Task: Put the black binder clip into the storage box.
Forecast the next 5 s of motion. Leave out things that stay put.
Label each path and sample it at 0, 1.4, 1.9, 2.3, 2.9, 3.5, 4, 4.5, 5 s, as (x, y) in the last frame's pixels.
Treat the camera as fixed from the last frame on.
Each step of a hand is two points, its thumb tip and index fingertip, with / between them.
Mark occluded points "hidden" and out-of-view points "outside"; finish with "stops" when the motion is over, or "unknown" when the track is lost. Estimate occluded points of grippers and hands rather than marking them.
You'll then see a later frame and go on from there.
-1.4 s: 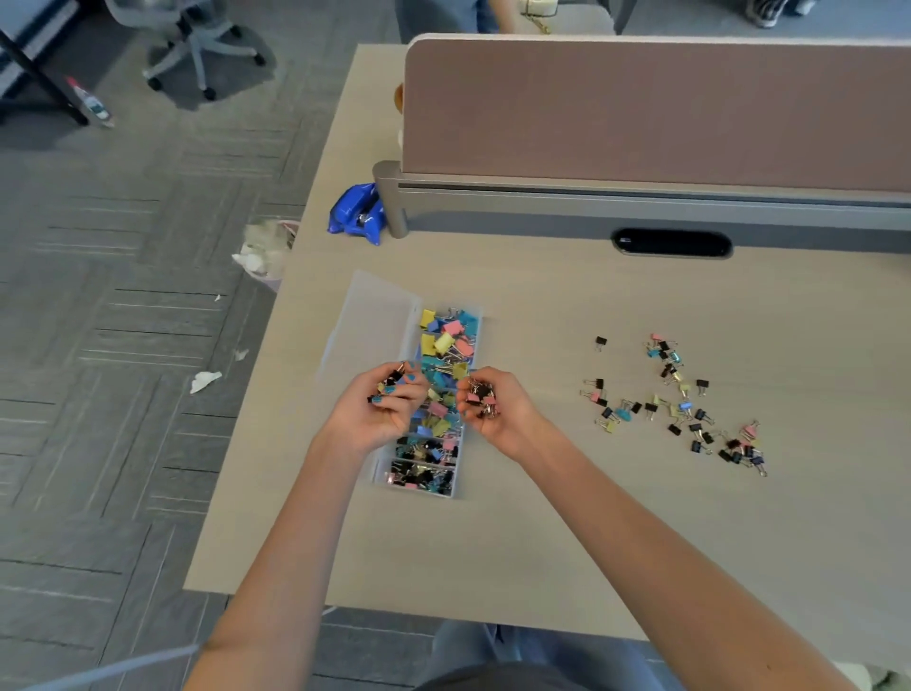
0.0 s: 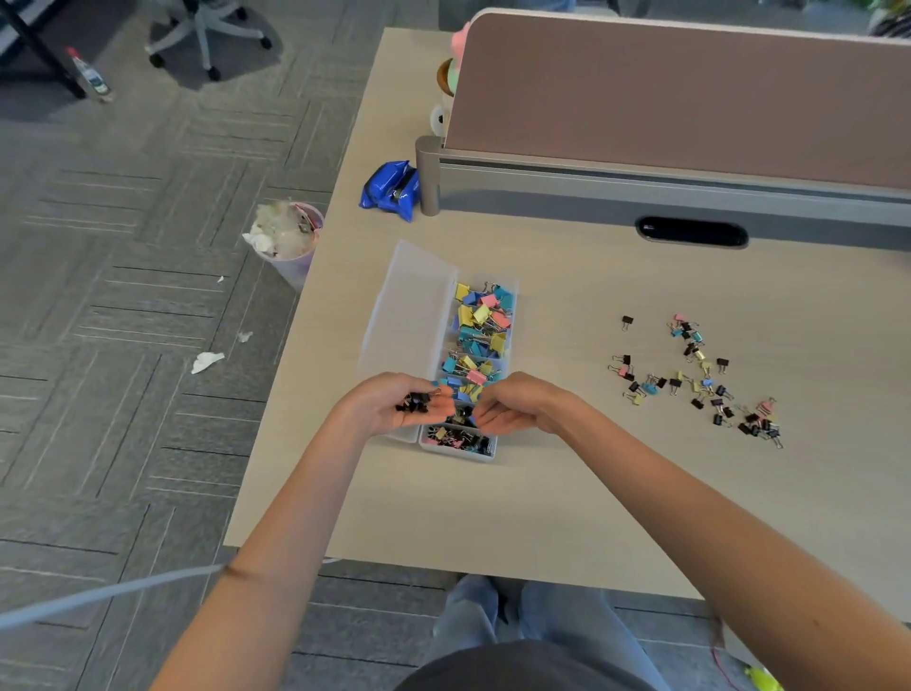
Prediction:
handful of small binder clips: (414, 403) (460, 426) hidden hidden hidden hidden hidden hidden hidden
handful of small binder clips: (641, 382) (641, 382) (641, 382) (641, 382) (667, 379) (667, 382) (647, 367) (645, 362) (652, 372)
handful of small binder clips: (723, 403) (723, 403) (723, 403) (723, 403) (723, 403) (730, 398) (700, 359) (687, 346) (701, 360)
left hand: (436, 393)/(451, 399) (452, 419)/(466, 413) (505, 401)/(517, 401) (606, 402)/(613, 401) (680, 390)/(694, 378) (675, 381)/(681, 347) (653, 346)/(654, 313) (653, 355)/(659, 321) (674, 371)/(679, 329)
right hand: (481, 403)/(475, 413) (513, 405)/(502, 414) (549, 398)/(539, 401) (647, 405)/(637, 407) (757, 424)/(748, 412) (721, 413)/(755, 374) (681, 370)/(700, 321) (689, 348)/(691, 343) (701, 338)/(714, 356)

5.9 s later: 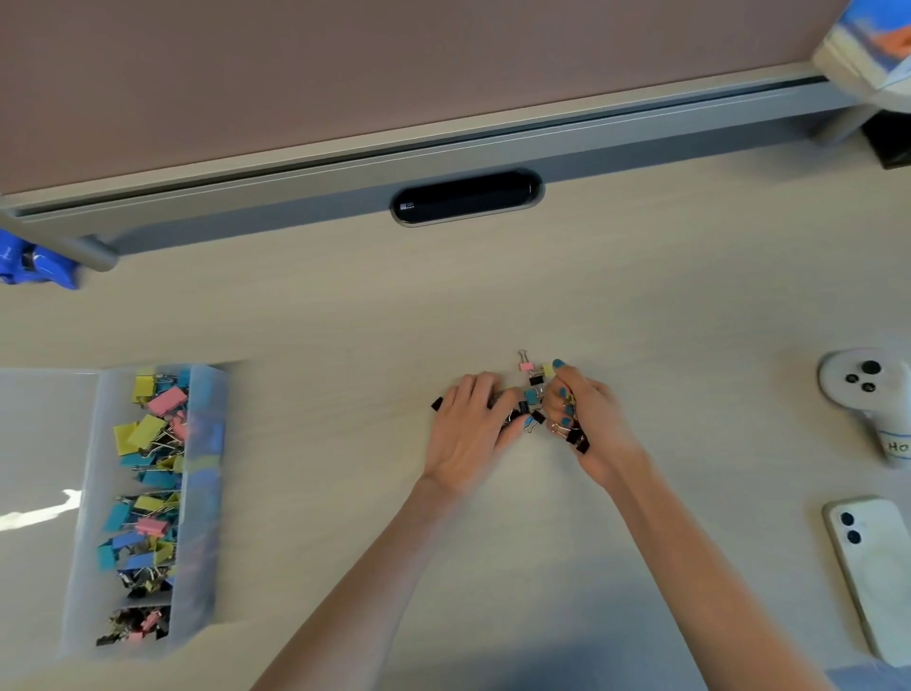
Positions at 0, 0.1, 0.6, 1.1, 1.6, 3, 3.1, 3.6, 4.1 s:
handful of small binder clips: (510, 409) (512, 408) (484, 392) (423, 386) (344, 414) outside outside (22, 615) (77, 618)
handful of small binder clips: (567, 419) (571, 425) (571, 431) (537, 418) (477, 431) (153, 585) (152, 583) (147, 603) (154, 612)
left hand: (521, 411)/(505, 399) (517, 408)/(499, 404) (478, 362)/(466, 396) (446, 357)/(440, 376) (364, 385)/(384, 397) outside/(13, 597) outside/(17, 597) (31, 597)/(71, 599) (79, 614)/(103, 601)
right hand: (553, 367)/(572, 398) (554, 370)/(576, 401) (551, 383)/(573, 412) (518, 388)/(527, 397) (456, 408)/(452, 403) (112, 595)/(102, 589) (112, 590)/(101, 589) (96, 615)/(109, 613) (147, 605)/(129, 608)

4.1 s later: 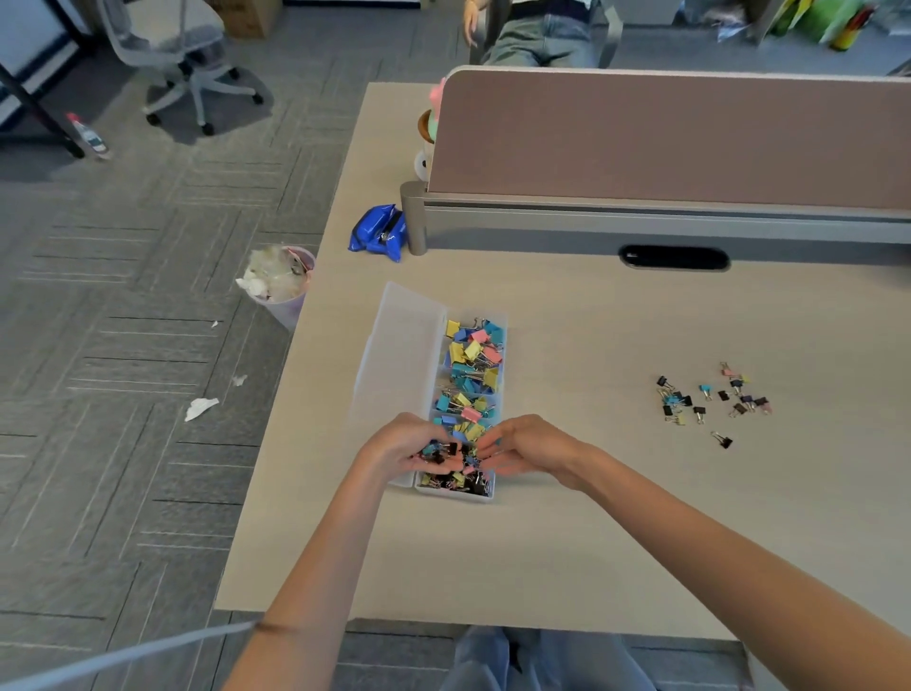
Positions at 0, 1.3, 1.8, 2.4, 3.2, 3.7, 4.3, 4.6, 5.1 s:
handful of small binder clips: (440, 452) (468, 468) hidden hidden hidden hidden hidden hidden hidden
handful of small binder clips: (742, 396) (742, 396) (742, 396) (742, 396) (720, 394) (721, 390) hidden hidden hidden
left hand: (451, 445)/(451, 448) (475, 432)/(492, 426) (622, 425)/(639, 421) (697, 413)/(690, 374) (706, 416)/(695, 376) (698, 390)/(686, 389) (707, 394)/(702, 381) (706, 395)/(695, 394) (709, 384)/(693, 404)
right hand: (502, 448)/(480, 452) (533, 447)/(513, 440) (678, 439)/(656, 431) (751, 436)/(775, 406) (720, 399)/(717, 372) (736, 379)/(738, 385) (744, 382)/(745, 390) (737, 382)/(745, 395) (731, 384)/(738, 398)

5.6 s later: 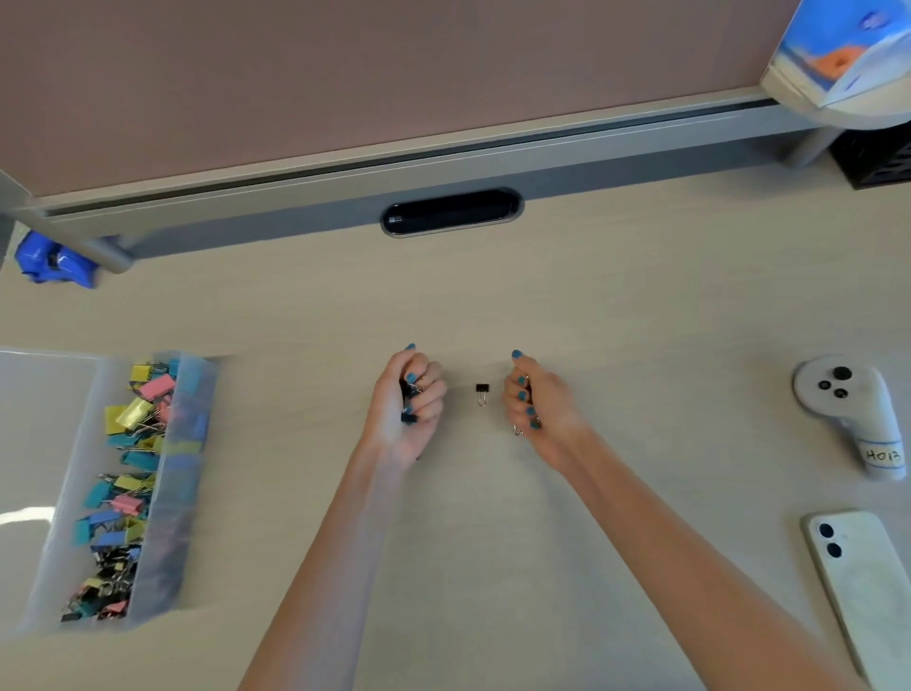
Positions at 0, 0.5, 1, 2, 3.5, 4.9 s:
handful of small binder clips: (408, 399) (402, 417) (395, 437) (385, 445) (261, 456) (74, 570)
handful of small binder clips: (525, 403) (517, 424) (546, 411) (560, 417) (338, 446) (102, 569)
right hand: (512, 360)/(532, 385) (508, 371)/(504, 408) (541, 395)/(547, 410) (559, 418)/(571, 408) (341, 438)/(334, 462) (100, 571)/(121, 547)

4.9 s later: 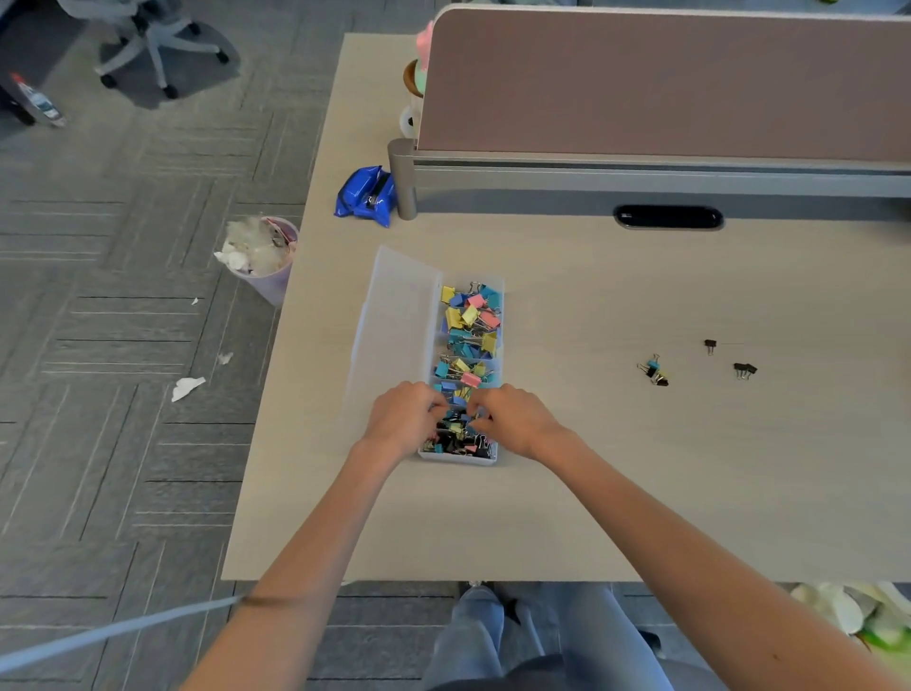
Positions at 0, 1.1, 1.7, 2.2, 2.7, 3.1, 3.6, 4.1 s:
handful of small binder clips: (443, 416) (436, 420) (452, 432) hidden hidden hidden hidden hidden
handful of small binder clips: (475, 415) (469, 421) (471, 433) hidden hidden hidden hidden hidden
left hand: (442, 405)/(449, 410) (447, 403)/(448, 408) (438, 400)/(460, 408) (500, 392)/(517, 394) (628, 399)/(642, 400) (677, 380)/(659, 349) (672, 370)/(659, 362) (669, 341)/(658, 343)
right hand: (473, 417)/(472, 406) (498, 407)/(467, 402) (516, 416)/(486, 411) (538, 407)/(527, 402) (674, 414)/(667, 405) (735, 394)/(744, 382) (742, 365)/(753, 362) (732, 372)/(733, 363)

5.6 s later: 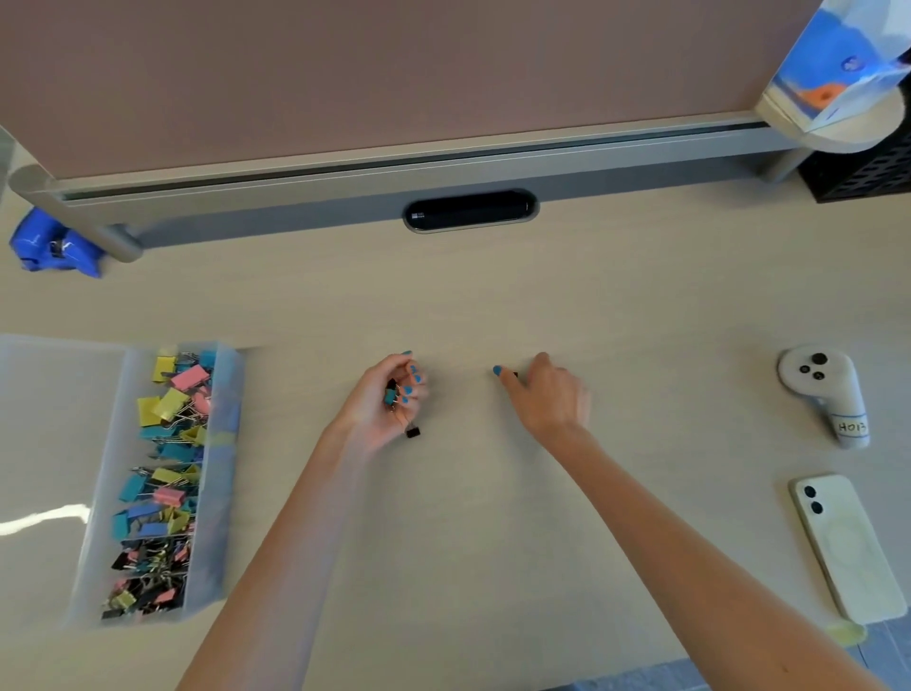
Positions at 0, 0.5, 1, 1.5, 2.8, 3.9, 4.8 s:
small bunch of mixed-color binder clips: (396, 392) (413, 425) (400, 413) (219, 446) (36, 566) (115, 582) hidden
small bunch of black binder clips: hidden hidden hidden hidden (161, 545) (149, 576) hidden
black binder clip: (514, 375) (492, 383) (463, 399) (286, 435) (174, 536) hidden hidden
left hand: (415, 356)/(406, 372) (423, 416)/(384, 433) (405, 414)/(388, 430) (218, 434)/(217, 463) (60, 560)/(65, 583) (69, 581)/(113, 558) (10, 542)/outside
right hand: (505, 362)/(535, 376) (492, 378)/(507, 396) (446, 395)/(460, 420) (266, 427)/(278, 454) (165, 569)/(139, 555) (211, 556)/(172, 553) (196, 508)/(192, 465)

